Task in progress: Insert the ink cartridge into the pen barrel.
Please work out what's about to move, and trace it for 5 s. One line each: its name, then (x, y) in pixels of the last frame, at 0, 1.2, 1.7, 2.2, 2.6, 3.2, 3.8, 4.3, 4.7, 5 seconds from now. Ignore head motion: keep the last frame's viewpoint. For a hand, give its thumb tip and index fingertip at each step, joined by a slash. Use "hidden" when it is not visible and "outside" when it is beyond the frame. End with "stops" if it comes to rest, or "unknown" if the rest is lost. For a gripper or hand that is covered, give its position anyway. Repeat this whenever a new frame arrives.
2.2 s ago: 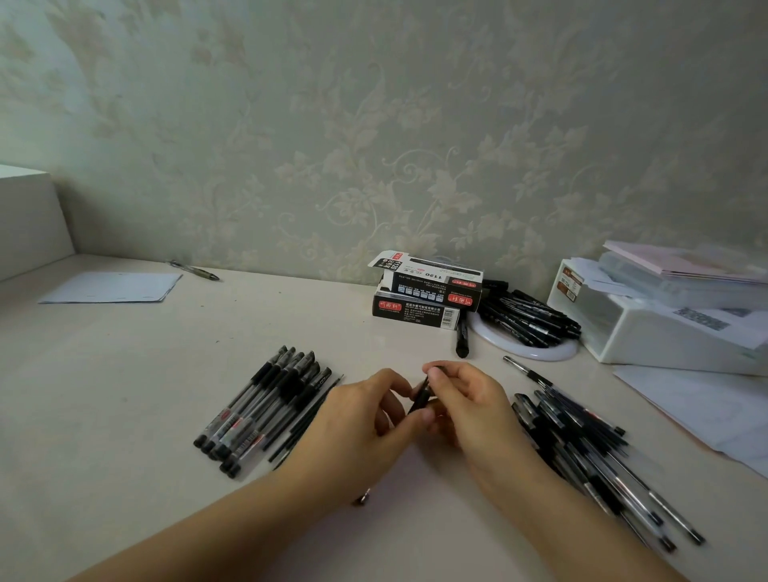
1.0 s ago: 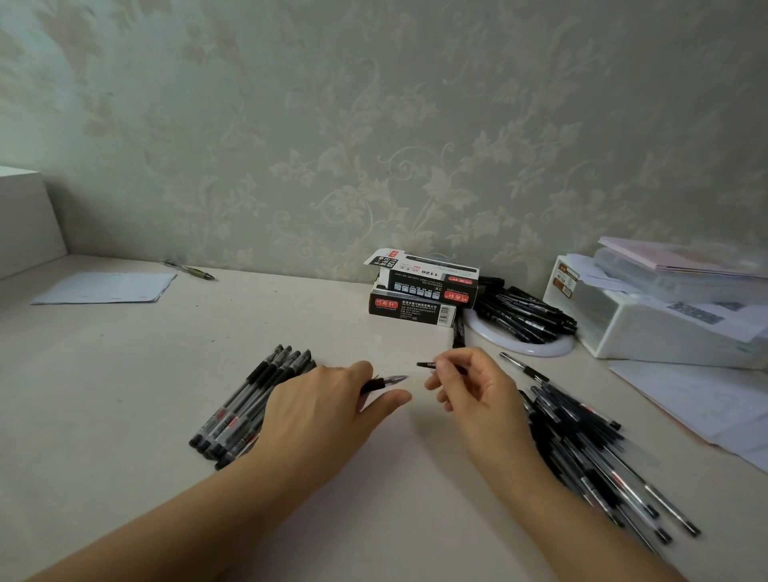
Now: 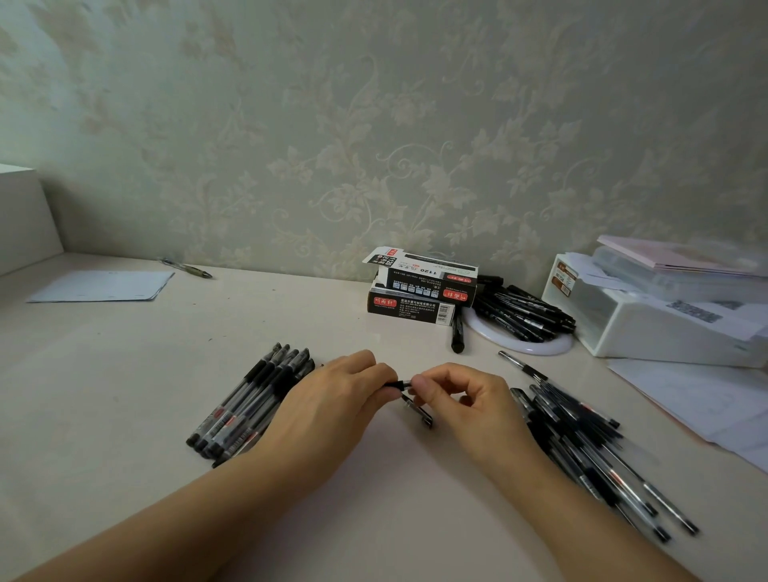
clear pen barrel with black grip: (394, 385) (387, 387) (388, 388) (389, 389) (388, 383) (385, 380) (378, 378) (372, 376) (347, 376) (352, 380)
silver cone pen tip: (409, 384) (413, 386) (407, 387) (406, 388) (433, 372) (427, 384) (420, 397) stops
thin black ink cartridge: hidden hidden hidden hidden (410, 378) (409, 373) (424, 362) hidden hidden hidden
left hand: (401, 382)/(398, 382) (401, 388)/(392, 392) (403, 387)/(392, 394) (403, 388)/(405, 383) (389, 381)/(407, 369) (381, 377)/(400, 367) (397, 376)/(419, 360) (382, 376)/(389, 366) (361, 383)/(352, 377) (362, 376)/(352, 375)
right hand: (412, 378)/(407, 390) (406, 392)/(404, 382) (407, 383)/(409, 374) (406, 380)/(405, 385) (433, 371)/(431, 371) (423, 395)/(413, 388) (419, 362)/(412, 369) (522, 345)/(520, 351) (553, 381)/(553, 385) (502, 363)/(502, 371)

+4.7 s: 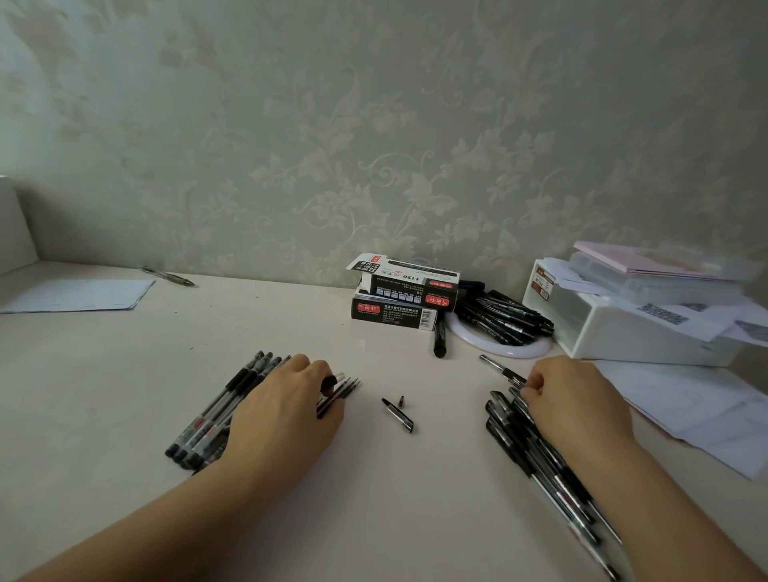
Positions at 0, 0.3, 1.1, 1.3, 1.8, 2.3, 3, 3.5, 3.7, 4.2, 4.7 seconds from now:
clear pen barrel with black grip: (329, 383) (334, 387) (371, 396) (366, 398) (363, 394) (364, 392) (364, 392) (374, 390) (375, 390) (372, 392) (381, 395)
silver cone pen tip: (401, 402) (401, 402) (401, 402) (401, 402) (401, 402) (401, 402) (399, 390) (398, 381) (394, 384) (393, 388) (395, 393)
black ink cartridge with clear end: (334, 398) (341, 389) (402, 386) (434, 380) (430, 374) (424, 373) (385, 385) (388, 389) (384, 390) hidden hidden
left hand: (342, 389)/(334, 383) (344, 382)/(334, 382) (398, 408)/(380, 398) (384, 415)/(369, 400) (380, 397)/(369, 397) (383, 392)/(368, 399) (380, 391)/(366, 398) (381, 391)/(390, 381) (382, 388)/(391, 381) (382, 392)/(387, 390) (384, 392)/(395, 386)
right hand: (531, 384)/(531, 387) (481, 367)/(481, 375) (412, 372)/(401, 383) (469, 352)/(453, 369) (464, 353)/(447, 366) (453, 354)/(438, 367) (398, 399)/(393, 395) (401, 378)/(394, 377) (400, 381)/(393, 379) (389, 392)/(386, 384) (396, 375)/(398, 412)

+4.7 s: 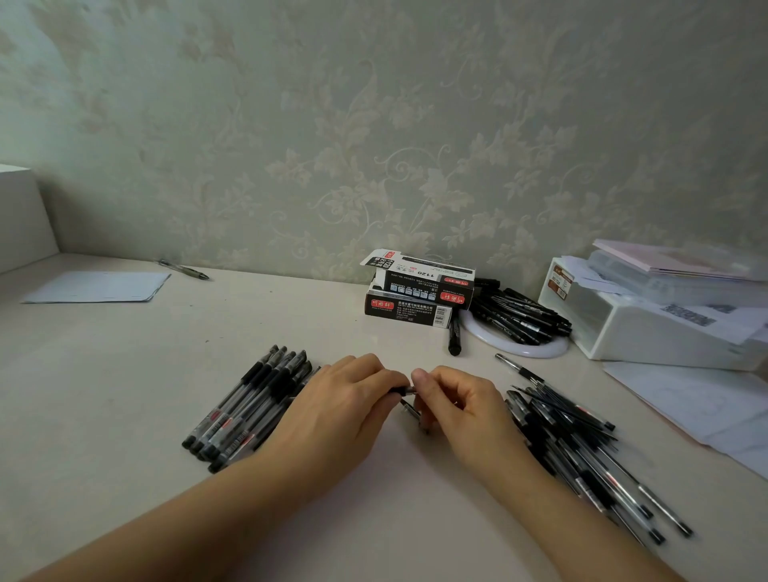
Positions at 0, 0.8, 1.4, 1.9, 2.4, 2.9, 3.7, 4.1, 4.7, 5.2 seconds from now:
clear pen barrel with black grip: (397, 391) (391, 393) (391, 389) (390, 391) (370, 383) (375, 390) (382, 398) (381, 396) (367, 372) (287, 357)
clear pen cap with black clip: (413, 412) (413, 412) (413, 412) (413, 412) (414, 410) (428, 386) (407, 402) (405, 401) (401, 368) (303, 346)
silver cone pen tip: (412, 390) (409, 392) (409, 388) (404, 383) (399, 378) (401, 388) hidden hidden hidden hidden
left hand: (401, 389)/(412, 383) (403, 396)/(409, 387) (402, 391)/(407, 386) (398, 390)/(402, 388) (384, 381)/(388, 379) (386, 386)/(394, 383) (399, 398)/(398, 398) (397, 397)/(396, 397) (381, 371)/(383, 371) (287, 344)/(286, 347)
right hand: (413, 372)/(414, 409) (408, 380)/(411, 406) (412, 371)/(407, 397) (406, 385)/(408, 410) (399, 416)/(423, 409) (423, 387)/(422, 388) (408, 403)/(403, 401) (404, 401)/(401, 397) (418, 376)/(415, 370) (418, 381)/(412, 385)

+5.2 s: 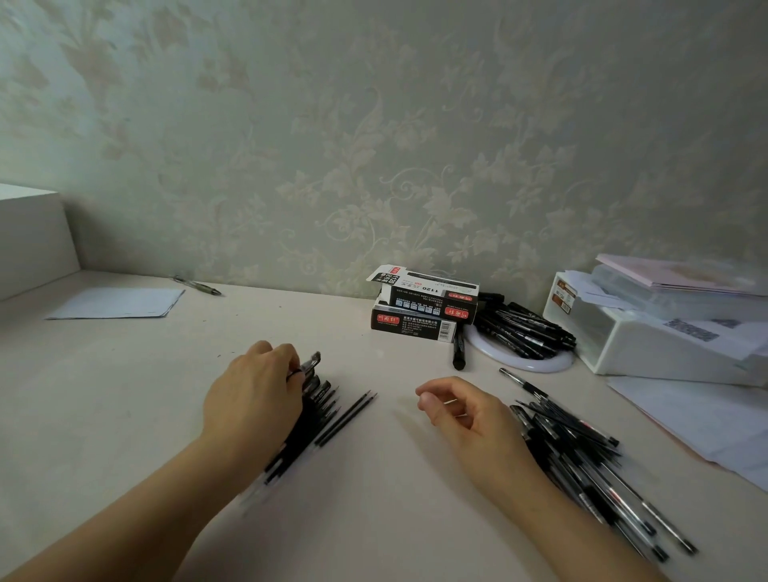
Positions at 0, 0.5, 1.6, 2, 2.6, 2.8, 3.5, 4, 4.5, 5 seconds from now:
clear pen barrel with black grip: (296, 372) (291, 375) (261, 410) stops
clear pen barrel with black grip: hidden hidden (512, 488) (464, 426) (416, 396) (409, 393) (371, 396) (378, 392) (383, 401) (394, 403)
clear pen cap with black clip: hidden hidden (460, 426) (442, 404) (454, 384) (447, 386) (432, 387) (424, 418) (416, 415) (416, 415)
silver cone pen tip: hidden hidden hidden hidden hidden hidden (399, 388) (403, 384) (407, 397) (412, 403)
left hand: (296, 359)/(295, 362) (305, 360)/(298, 352) (395, 424)/(398, 432) (401, 423)/(404, 429) (414, 409)/(408, 403) (401, 396)/(406, 393) (411, 391)/(342, 410) (393, 392)/(372, 393) (394, 398)/(377, 404) (408, 412)/(396, 404)
right hand: (422, 396)/(416, 400) (420, 399)/(414, 401) (446, 394)/(466, 395) (441, 414)/(458, 420) (430, 385)/(425, 387) (428, 384)/(423, 386) (427, 379)/(417, 382) (420, 423)/(414, 415) (425, 414)/(415, 396) (415, 392)/(413, 413)

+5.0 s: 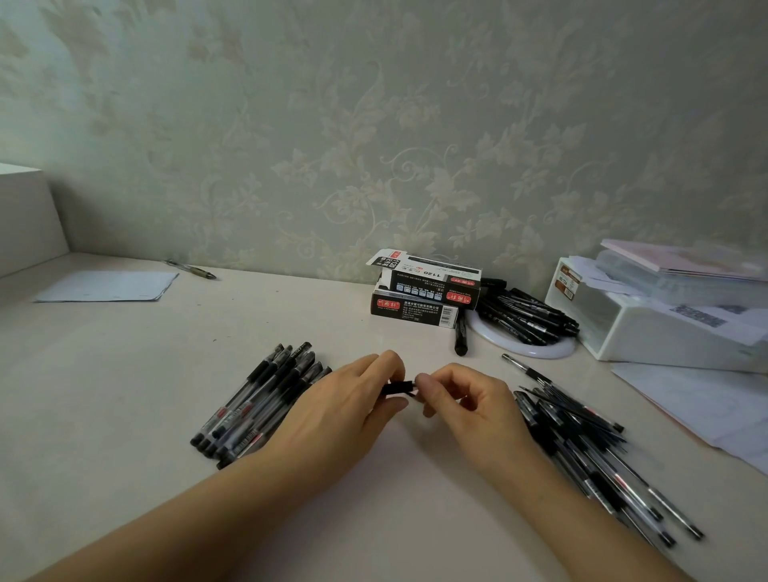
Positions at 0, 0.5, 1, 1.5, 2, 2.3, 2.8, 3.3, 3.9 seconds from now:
silver cone pen tip: (415, 388) (420, 384) (420, 386) (416, 387) (415, 386) hidden hidden hidden (412, 408)
thin black ink cartridge: hidden hidden hidden hidden hidden (418, 376) (413, 375) (414, 374) (431, 357)
left hand: (411, 397)/(398, 389) (406, 385)/(404, 385) (406, 386)/(405, 388) (405, 388)/(404, 391) (402, 387)/(404, 387) (396, 385)/(425, 361) (389, 382)/(416, 358) (392, 380)/(421, 357) (401, 377)/(433, 343)
right hand: (418, 377)/(416, 398) (412, 390)/(412, 378) (410, 388)/(410, 380) (419, 378)/(415, 393) (418, 384)/(419, 391) (438, 368)/(439, 370) (414, 402)/(413, 403) (407, 397)/(407, 392) (436, 357)/(426, 357)

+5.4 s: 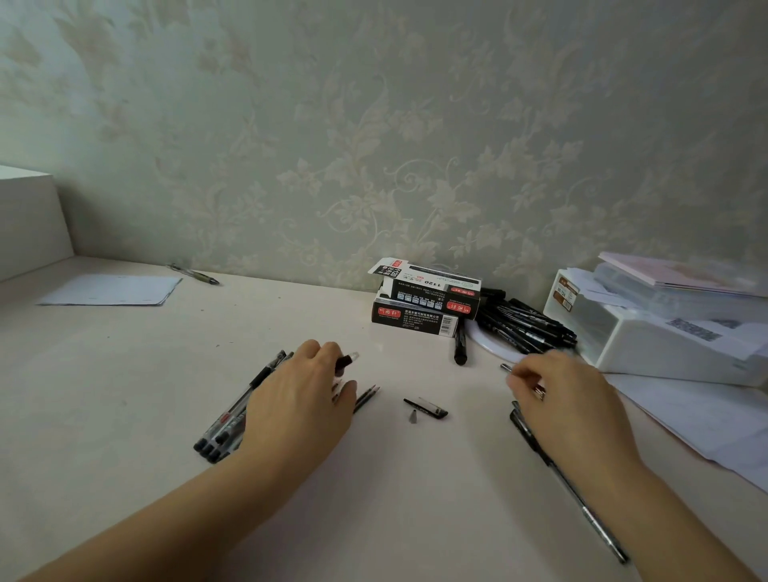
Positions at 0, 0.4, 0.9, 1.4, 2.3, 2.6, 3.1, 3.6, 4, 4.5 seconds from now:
clear pen barrel with black grip: (343, 362) (358, 388) (393, 380) (396, 385) (396, 385) (395, 384) (395, 386) (401, 390) (405, 395) (402, 400)
silver cone pen tip: (413, 416) (413, 416) (413, 416) (413, 416) (413, 416) (413, 416) (419, 401) (424, 386) (421, 389) (419, 400)
black ink cartridge with clear end: (364, 397) (368, 395) (418, 369) (465, 373) (461, 373) (459, 372) (413, 382) (415, 385) hidden hidden
left hand: (355, 371)/(343, 365) (368, 392)/(348, 397) (401, 380)/(385, 383) (401, 385)/(407, 377) (401, 385)/(408, 377) (400, 385)/(406, 379) (402, 389)/(412, 372) (399, 389)/(417, 372) (404, 395)/(420, 381) (412, 402)/(414, 398)
right hand: (511, 375)/(511, 382) (437, 398)/(436, 405) (416, 390)/(410, 391) (503, 360)/(487, 372) (497, 361)/(480, 371) (496, 358)/(480, 370) (403, 415)/(405, 397) (422, 396)/(420, 397) (426, 389)/(422, 385) (423, 380)/(422, 420)

